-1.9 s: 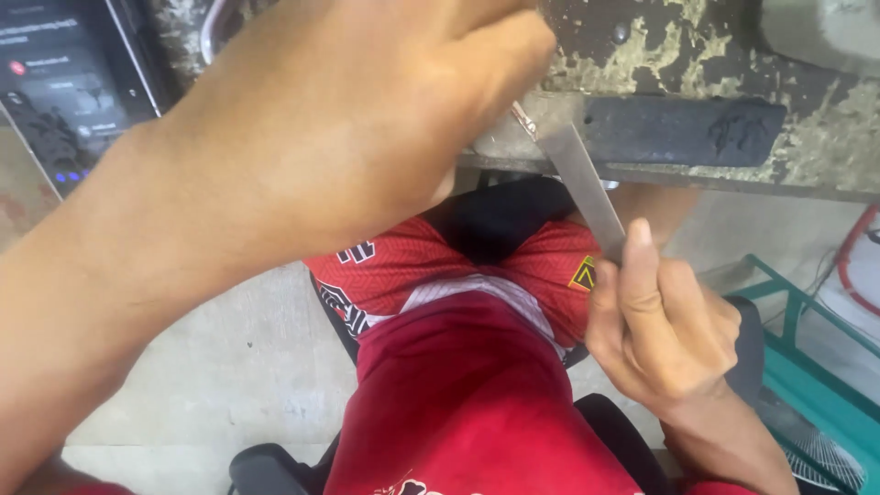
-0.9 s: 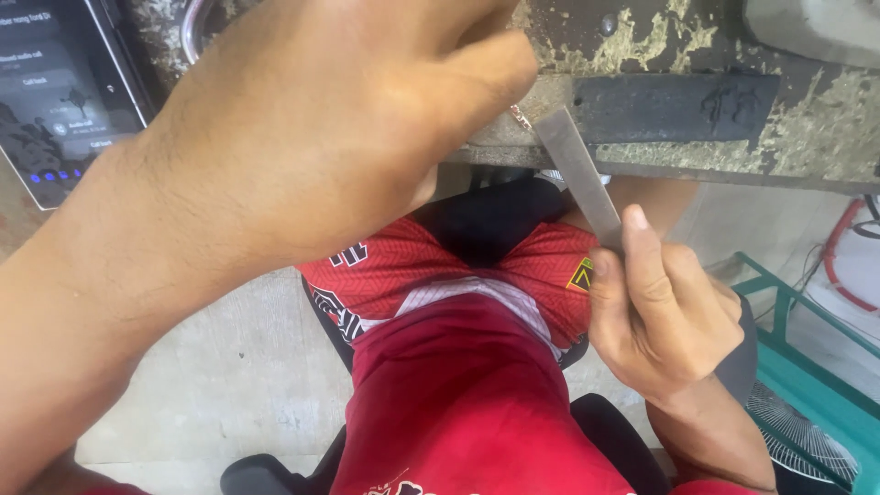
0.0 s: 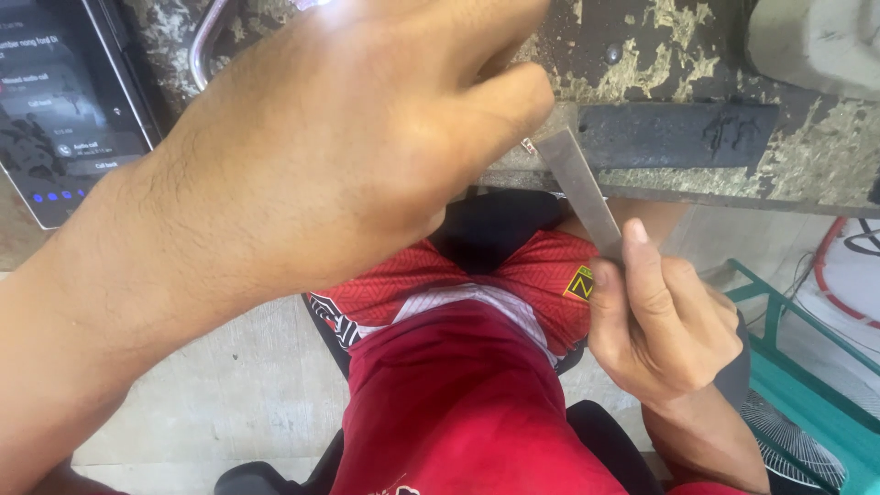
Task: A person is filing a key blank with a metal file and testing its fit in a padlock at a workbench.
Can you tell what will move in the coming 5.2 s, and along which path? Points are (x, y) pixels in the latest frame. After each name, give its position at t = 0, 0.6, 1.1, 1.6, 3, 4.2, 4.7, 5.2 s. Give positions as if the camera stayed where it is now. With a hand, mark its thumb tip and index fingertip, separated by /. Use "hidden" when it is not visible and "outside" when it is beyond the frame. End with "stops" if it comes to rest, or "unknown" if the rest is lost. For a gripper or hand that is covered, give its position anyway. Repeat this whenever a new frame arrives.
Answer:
flat metal file with black handle: (598, 223) (581, 222) (588, 221) (582, 217) (563, 200) (564, 205) (653, 233) (688, 223)
metal key blank: (527, 144) (509, 138) (494, 133) (493, 137) (484, 132) (474, 120) (490, 127) (487, 113)
left hand: (478, 102)/(443, 117) (467, 98)/(445, 120) (424, 92)/(460, 110) (426, 91)/(423, 127) (449, 74)/(416, 124) (370, 85)/(419, 107) (333, 120)/(438, 89) (342, 108)/(421, 94)
right hand: (608, 257)/(635, 228) (593, 259)/(618, 230) (598, 264)/(627, 236) (597, 260)/(625, 230) (588, 248)/(612, 215) (590, 256)/(614, 219) (657, 283)/(689, 250) (696, 74)/(719, 10)

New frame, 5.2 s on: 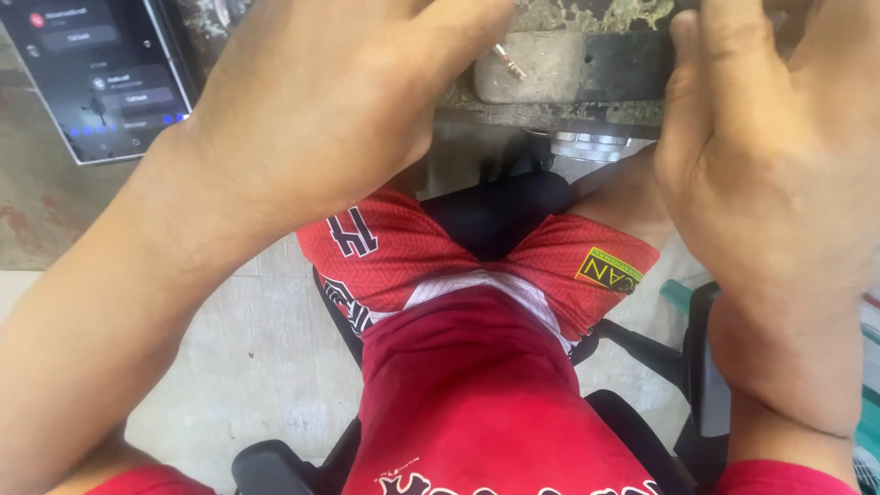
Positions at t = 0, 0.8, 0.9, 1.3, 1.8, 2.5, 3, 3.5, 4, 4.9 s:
flat metal file with black handle: (705, 171) (823, 97) stops
metal key blank: (505, 58) (596, 212) (592, 208) (603, 212) (631, 239) (613, 291) (583, 275) (541, 267) (539, 256) (550, 278)
metal padlock: (232, 7) (232, 7) (232, 7) outside (434, 234) (514, 280) (511, 268) (509, 267) (504, 248) (504, 276)
left hand: (366, 59)/(442, 37) (591, 233)/(595, 217) (591, 233)/(596, 220) outside (476, 291)/(495, 206) (591, 295)/(583, 262) (549, 253)/(561, 239) (542, 238)/(543, 231) (546, 232)/(544, 224) (562, 306)/(541, 245)
right hand: (709, 10)/outside (588, 238)/(617, 236) (598, 244)/(614, 233) (659, 224)/(638, 200) (665, 241)/(665, 243) (646, 291)/(631, 280) (597, 278)/(589, 264) (558, 269)/(556, 275) (552, 245)/(536, 270) (579, 302)/(553, 271)

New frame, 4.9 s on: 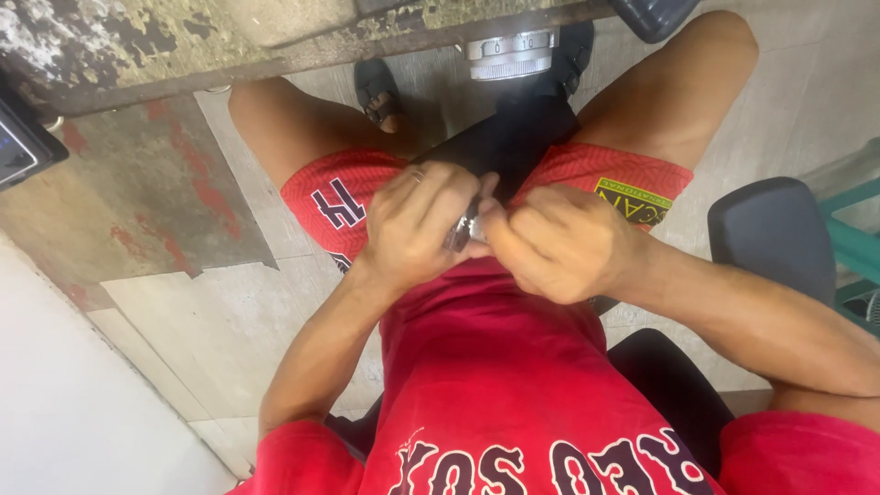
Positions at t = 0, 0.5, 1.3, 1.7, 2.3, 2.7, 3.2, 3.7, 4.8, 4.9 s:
metal key blank: (474, 226) (476, 211) (485, 196) (489, 190) hidden hidden hidden (490, 194) (494, 196) (490, 189)
metal padlock: (462, 227) (460, 213) (468, 194) (475, 194) (475, 199) (476, 200) (501, 187) (477, 196) (485, 198) (477, 193)
left hand: (495, 254)/(480, 188) (479, 199)/(466, 188) (473, 172)/(469, 170) (485, 161)/(483, 154) (497, 210)/(499, 175) (503, 204)/(496, 196) (500, 161)/(490, 150) (479, 178)/(471, 177) (489, 164)/(483, 138) (488, 161)/(487, 137)
right hand: (504, 248)/(484, 216) (497, 218)/(483, 206) (488, 178)/(495, 198) (497, 167)/(497, 198) (505, 209)/(510, 189) (518, 191)/(498, 180) (517, 170)/(516, 205) (501, 186)/(499, 207) (500, 180)/(493, 216) (503, 180)/(497, 208)

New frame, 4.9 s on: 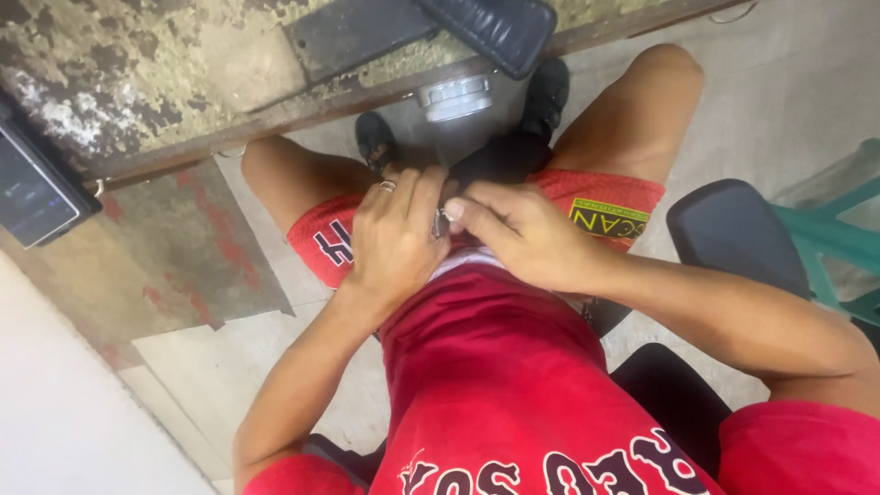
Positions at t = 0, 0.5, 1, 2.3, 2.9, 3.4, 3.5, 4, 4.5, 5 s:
metal key blank: (448, 216) (456, 214) hidden (450, 247) (499, 195) (517, 182) (520, 169) (513, 163) (518, 195) (513, 202)
metal padlock: (440, 221) (450, 219) (442, 229) (442, 255) (91, 131) (15, 94) (15, 94) hidden hidden hidden
left hand: (448, 193)/(444, 173) (469, 201)/(445, 186) (454, 235)/(446, 229) (443, 274)/(443, 259) (156, 99)/(49, 89) (129, 88)/(49, 62) (323, 156)/(306, 130) (499, 176)/(498, 170) (512, 202)/(505, 191) (506, 213)/(504, 189)
right hand: (457, 207)/(457, 232) (465, 203)/(471, 238) (457, 225)/(476, 237) (465, 256)/(456, 253) (532, 194)/(507, 176) (545, 189)/(537, 176) (544, 189)/(538, 171) (546, 188)/(548, 156) (539, 199)/(538, 181) (546, 209)/(546, 187)

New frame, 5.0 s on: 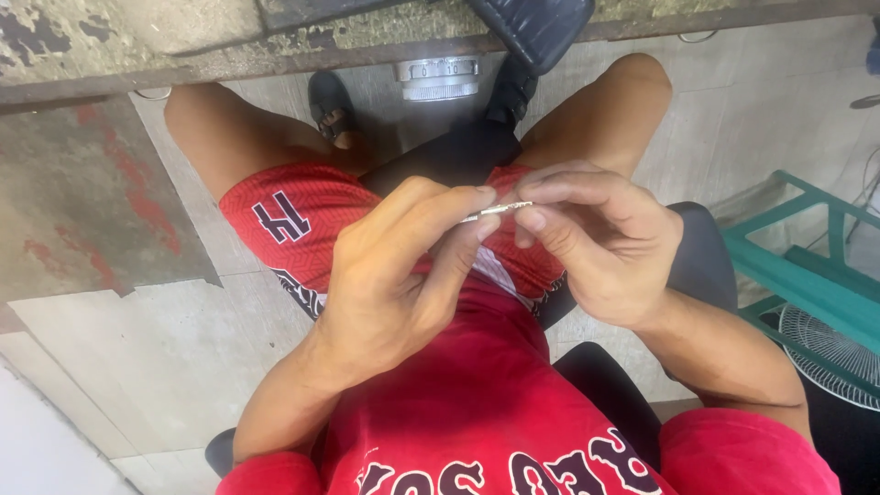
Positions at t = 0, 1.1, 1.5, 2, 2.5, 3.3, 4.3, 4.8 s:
metal key blank: (495, 210) (507, 190) (545, 194) (558, 222) (517, 226) (527, 214) (526, 208) (515, 211)
key with black head: hidden outside (563, 175) (586, 207) (551, 207) (555, 202) (549, 204) (541, 206)
left hand: (488, 224)/(490, 197) (502, 203)/(509, 184) (538, 211)/(549, 182) (536, 238)/(547, 214) (491, 239)/(501, 222) (504, 243)/(509, 215) (510, 225)/(513, 196) (506, 224)/(522, 204)
right hand: (526, 220)/(530, 197) (700, 45)/outside (566, 223)/(588, 224) (551, 225)/(617, 195) (546, 221)/(560, 199) (571, 205)/(562, 185) (575, 201)/(563, 189) (568, 208)/(555, 196)

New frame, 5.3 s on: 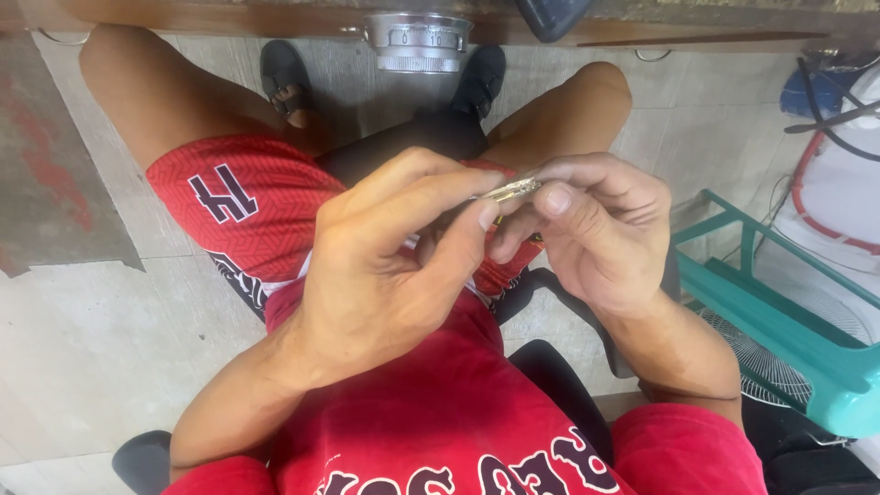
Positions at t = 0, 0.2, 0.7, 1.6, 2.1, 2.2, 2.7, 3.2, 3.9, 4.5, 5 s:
metal key blank: (503, 193) (504, 191) (509, 190) (513, 191) (511, 183) (511, 180) (506, 172) (498, 177) (503, 188) (493, 187) (494, 184)
left hand: (496, 205)/(507, 183) (490, 205)/(505, 181) (481, 199)/(495, 170) (486, 201)/(498, 169) (482, 189)/(497, 161) (483, 185)/(498, 157) (488, 182)/(495, 147) (488, 191)/(495, 156) (484, 194)/(492, 165) (489, 199)/(507, 176) (490, 195)/(508, 173)
right hand: (551, 197)/(535, 180) (555, 195)/(533, 177) (553, 194)/(531, 173) (546, 192)/(525, 175) (545, 189)/(524, 170) (546, 188)/(524, 168) (544, 183)/(525, 162) (540, 185)/(519, 165) (539, 192)/(522, 170) stops

